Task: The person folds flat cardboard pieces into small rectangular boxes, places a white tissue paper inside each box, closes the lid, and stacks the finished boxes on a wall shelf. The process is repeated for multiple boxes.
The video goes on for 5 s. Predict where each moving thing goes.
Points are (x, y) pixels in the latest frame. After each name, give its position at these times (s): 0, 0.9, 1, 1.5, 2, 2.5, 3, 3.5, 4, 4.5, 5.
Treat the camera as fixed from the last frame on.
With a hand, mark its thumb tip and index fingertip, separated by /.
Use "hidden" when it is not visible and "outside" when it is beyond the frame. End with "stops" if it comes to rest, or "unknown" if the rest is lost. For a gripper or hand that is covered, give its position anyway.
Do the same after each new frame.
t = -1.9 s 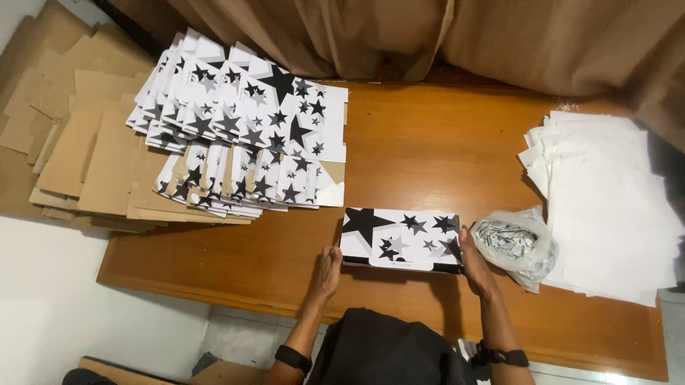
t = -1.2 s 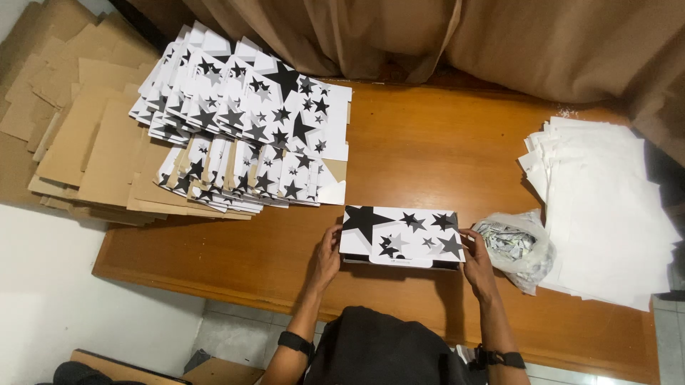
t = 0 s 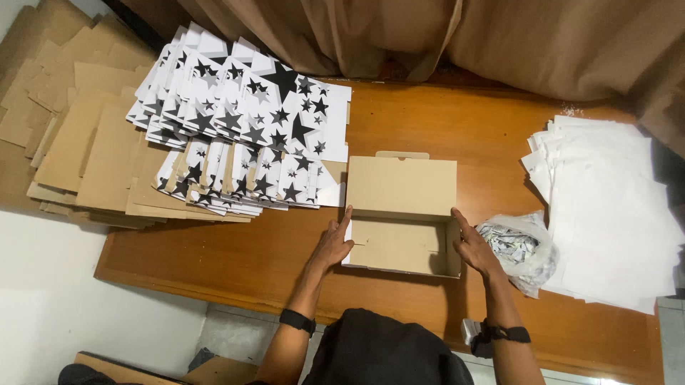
white shoe box with black stars: (401, 225) (401, 226) (401, 225) (403, 224) (400, 223) (392, 213) stops
white tissue paper sheet: hidden hidden hidden hidden hidden hidden hidden hidden (665, 250) (668, 247) outside
left hand: (350, 242)/(349, 206) (361, 269)/(346, 238) (358, 266)/(346, 238) (355, 259)/(347, 235) (378, 269)/(347, 238) (377, 269)/(348, 238) (412, 308)/(405, 274) (508, 319)/(504, 292) (610, 320)/(592, 297) (610, 297)/(587, 273) (616, 292)/(616, 266)
right hand: (456, 244)/(455, 208) (432, 277)/(452, 235) (432, 272)/(452, 233) (437, 257)/(455, 233) (436, 260)/(454, 233) (444, 272)/(471, 248) (464, 335)/(496, 315) (549, 336)/(579, 323) (634, 323)/(651, 310) (661, 304)/outside (664, 309)/outside

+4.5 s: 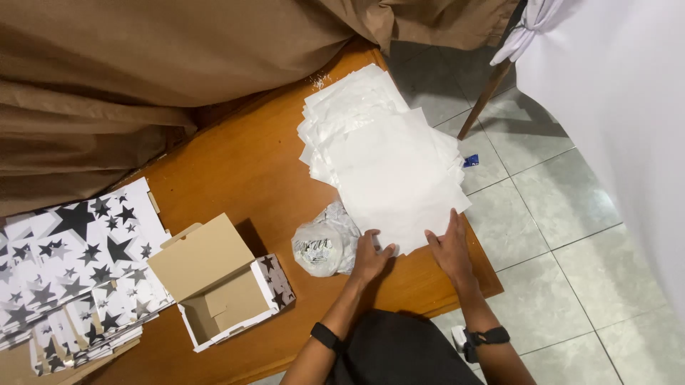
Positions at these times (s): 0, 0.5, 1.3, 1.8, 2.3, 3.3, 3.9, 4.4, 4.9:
white tissue paper sheet: (396, 184) (405, 190) (289, 317) outside (159, 365) (185, 320) (169, 329) (205, 317) (227, 310)
left hand: (395, 246)/(378, 231) (386, 244)/(374, 223) (281, 331)/(286, 323) outside (108, 369)/(113, 360) (146, 333)/(147, 334) (162, 341)/(161, 327) (206, 332)/(190, 308) (217, 330)/(208, 296)
right hand: (426, 231)/(453, 210) (429, 234)/(455, 212) (318, 320)/(310, 311) (218, 356)/(213, 352) (204, 304)/(212, 300) (222, 271)/(230, 267) (188, 329)/(178, 314) (220, 321)/(202, 299) (243, 312)/(226, 282)

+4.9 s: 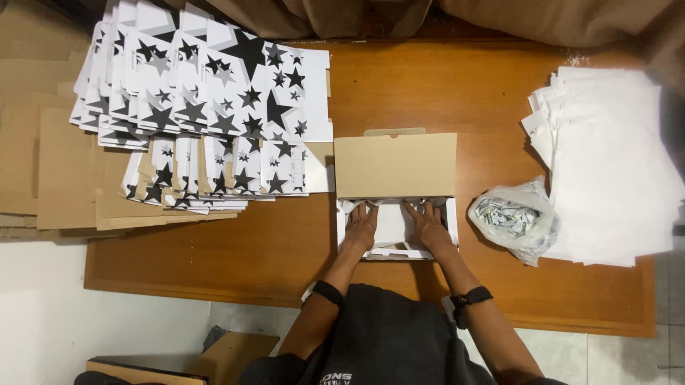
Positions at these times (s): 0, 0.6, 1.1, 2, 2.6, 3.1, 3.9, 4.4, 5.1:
white shoe box with black stars: (396, 200) (396, 200) (396, 200) (396, 200) (396, 200) (396, 200) (396, 200) (385, 204) (390, 231)
small silica gel packet: hidden hidden hidden hidden (510, 214) (457, 229) (382, 228) (368, 212) hidden
left hand: (368, 240)/(374, 203) (365, 244)/(376, 201) (384, 217)/(381, 203) (508, 223)/(506, 212) (506, 218)/(513, 209) (458, 227)/(457, 228) (366, 231)/(367, 228) (324, 186)/(317, 175) (308, 208)/(324, 207)
right hand: (408, 237)/(405, 200) (411, 252)/(406, 203) (411, 228)/(408, 208) (534, 227)/(530, 212) (528, 227)/(527, 210) (474, 233)/(472, 224) (395, 235)/(387, 223) (431, 197)/(455, 175) (482, 206)/(454, 206)

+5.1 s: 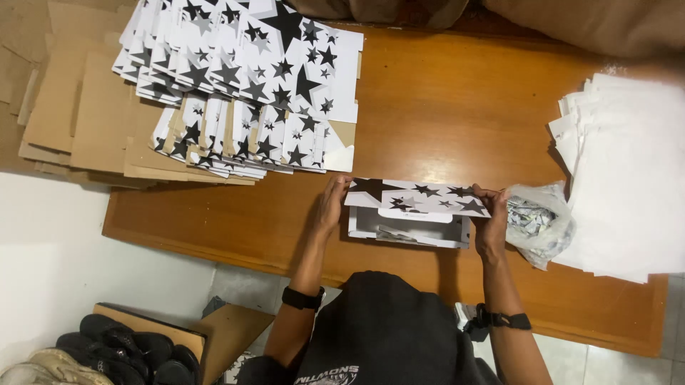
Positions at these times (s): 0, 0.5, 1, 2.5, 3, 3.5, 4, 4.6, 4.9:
left hand: (337, 178)/(351, 180) (376, 235)/(362, 204) (377, 234)/(366, 207) (392, 233)/(398, 222) (392, 232)/(400, 226) (397, 241)/(399, 230) (401, 239)/(400, 234) (402, 243)/(396, 233) (421, 276)/(408, 259)
right hand: (511, 194)/(480, 194) (432, 243)/(450, 206) (428, 241)/(450, 206) (427, 243)/(451, 209) (423, 244)/(415, 234) (420, 247)/(412, 237) (420, 242)/(416, 239) (455, 235)/(449, 215) (460, 212)/(473, 186)

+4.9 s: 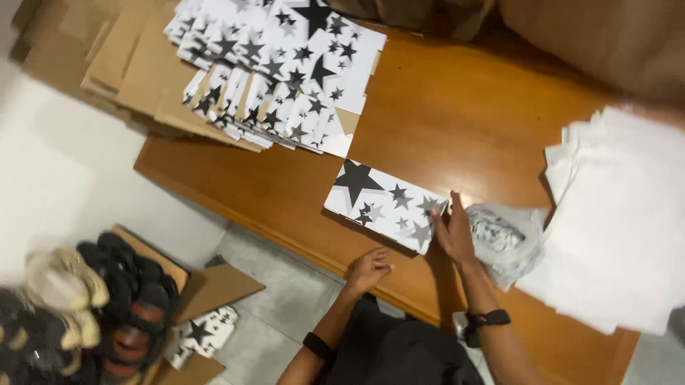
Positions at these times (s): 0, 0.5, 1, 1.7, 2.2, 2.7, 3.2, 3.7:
white shoe box with black stars: (385, 206) (359, 223) (232, 341) outside outside hidden hidden hidden
left hand: (391, 267)/(384, 249) (365, 268)/(348, 254) outside outside outside unknown
right hand: (436, 210)/(456, 190) (413, 265)/(406, 227) (308, 353)/(280, 328) outside outside unknown

